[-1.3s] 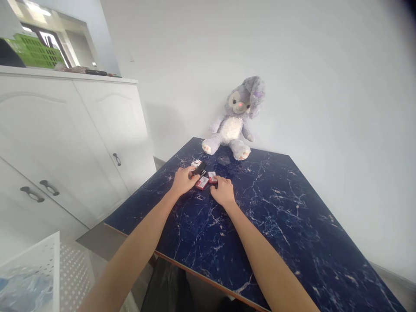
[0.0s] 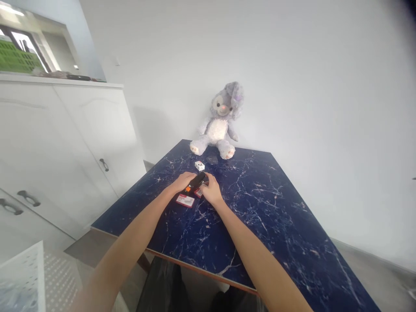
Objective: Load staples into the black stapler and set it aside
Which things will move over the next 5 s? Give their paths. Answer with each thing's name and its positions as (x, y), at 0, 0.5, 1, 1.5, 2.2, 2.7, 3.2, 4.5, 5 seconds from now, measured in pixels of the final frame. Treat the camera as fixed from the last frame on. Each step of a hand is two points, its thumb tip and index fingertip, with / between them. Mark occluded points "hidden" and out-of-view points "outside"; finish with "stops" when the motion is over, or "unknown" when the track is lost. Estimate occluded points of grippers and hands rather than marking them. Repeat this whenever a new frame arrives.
black stapler with orange tip: (196, 183) (197, 190) (202, 191) (214, 189) (222, 191) (222, 188) (222, 188) (221, 204) (221, 204)
red and white staple box: (198, 192) (217, 199) (217, 199) (217, 199) (247, 194) (248, 189) (246, 180) (241, 216) (242, 219)
small white box with black print: (200, 166) (200, 167) (207, 174) (216, 182) stops
left hand: (197, 175)/(197, 183) (196, 199)/(194, 186) (202, 205)/(201, 185) (202, 180)/(208, 183) (215, 196)/(216, 187) (216, 191)/(215, 185) (213, 190)/(215, 183) (212, 222)/(217, 214) (213, 226)/(216, 222)
right hand: (204, 187)/(203, 174) (199, 171)/(200, 162) (215, 189)/(206, 186) (238, 192)/(240, 194) (235, 210)/(234, 201) (235, 207)/(235, 197) (235, 206)/(234, 196) (228, 235)/(226, 218) (230, 238)/(228, 221)

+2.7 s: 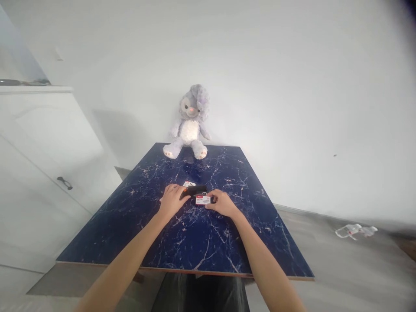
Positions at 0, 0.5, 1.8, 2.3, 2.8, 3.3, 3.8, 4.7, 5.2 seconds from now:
black stapler with orange tip: (195, 191) (195, 191) (194, 207) stops
red and white staple box: (203, 199) (201, 195) (189, 231) (189, 234) (192, 235) (188, 232) (184, 228) stops
left hand: (190, 195)/(188, 189) (187, 194)/(188, 187) (184, 227)/(190, 217) (185, 230)/(189, 225) (189, 230)/(194, 220) (183, 226)/(188, 222) (178, 220)/(184, 217) stops
right hand: (207, 206)/(207, 197) (207, 205)/(206, 196) (199, 235)/(196, 220) (201, 237)/(198, 223) (206, 230)/(203, 227) (211, 225)/(208, 224) (203, 235)/(198, 229) (201, 238)/(198, 234) (204, 234)/(207, 236)

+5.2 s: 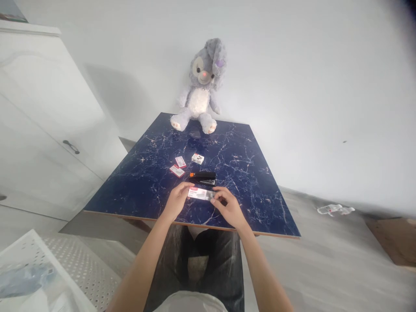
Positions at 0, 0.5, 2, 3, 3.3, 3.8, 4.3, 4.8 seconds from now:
silver strip of staples: (211, 195) (219, 194) (217, 180) (237, 178) (221, 182) stops
left hand: (190, 187)/(195, 186) (196, 191)/(199, 189) (191, 182)/(194, 174) stops
right hand: (214, 199)/(216, 201) (218, 194)/(221, 197) (220, 182)/(218, 180) (233, 178)/(234, 176) (221, 183)/(220, 181) stops

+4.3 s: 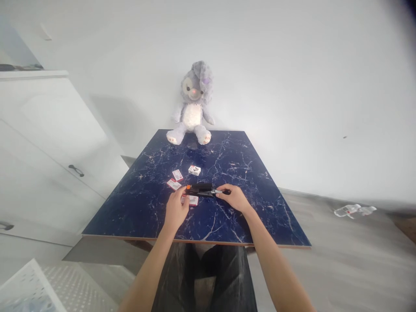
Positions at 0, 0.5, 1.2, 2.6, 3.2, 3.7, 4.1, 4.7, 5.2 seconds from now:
black stapler with orange tip: (200, 189) (199, 189) (200, 189) (211, 191) stops
red and white staple box: (192, 200) (192, 200) (192, 200) (193, 206) (174, 183) (185, 180) (200, 188) (200, 193) (201, 195)
red and white staple box: (174, 185) (174, 185) (174, 185) (174, 185) (183, 190) (191, 194) (199, 199) (200, 201) (200, 204)
left hand: (186, 197)/(187, 187) (186, 197)/(187, 187) (185, 196)/(187, 186) (197, 208)/(198, 195) (177, 186)/(173, 172) (188, 187)/(190, 171) (198, 207)/(198, 177) (202, 205)/(203, 180) (202, 208)/(201, 181)
right hand: (218, 194)/(217, 191) (217, 193)/(215, 191) (217, 193)/(216, 190) (212, 196)/(220, 182) (211, 195)/(217, 182) (211, 195)/(216, 182) (211, 199)/(211, 184) stops

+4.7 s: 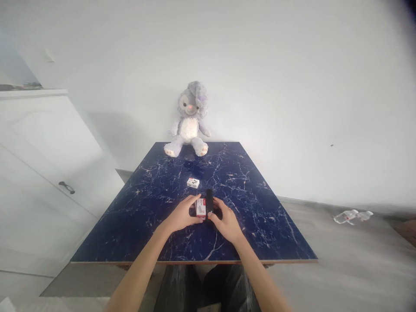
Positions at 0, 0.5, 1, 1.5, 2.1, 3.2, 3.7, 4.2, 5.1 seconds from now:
small white box with black print: (193, 183) (193, 183) (193, 183) (193, 183) (193, 183) (193, 183) (193, 183) (197, 186) (201, 198)
left hand: (203, 220)/(203, 193) (203, 224)/(201, 194) (203, 224)/(202, 197) (204, 224)/(204, 196) (206, 223)/(202, 195) (205, 226)/(201, 196) (204, 226)/(200, 197) (194, 192)/(198, 185) (192, 198)/(189, 182)

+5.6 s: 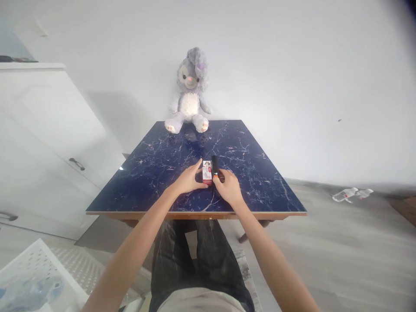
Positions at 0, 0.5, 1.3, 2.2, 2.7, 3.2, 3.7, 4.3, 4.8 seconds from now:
black stapler with orange tip: (215, 168) (251, 151) (255, 147) (255, 147) (255, 147) (252, 148) (250, 146) stops
red and white staple box: (207, 174) (244, 155) stops
red and white staple box: (207, 182) (245, 162) stops
small white box with black print: (207, 164) (242, 150) stops
left hand: (208, 187)/(202, 158) (248, 165)/(238, 145) (251, 160)/(247, 147) (187, 154)/(189, 152) (189, 156)/(190, 156) (192, 151)/(193, 154) (195, 154)/(196, 156) (207, 163)/(211, 156) (203, 164)/(208, 160)
right hand: (217, 177)/(215, 173) (255, 157)/(256, 153) (255, 150)/(255, 149) (255, 152)/(257, 149) (258, 151)/(253, 151) (255, 151)/(255, 149) (249, 146)/(249, 152) (229, 150)/(230, 141) (203, 161)/(196, 154)

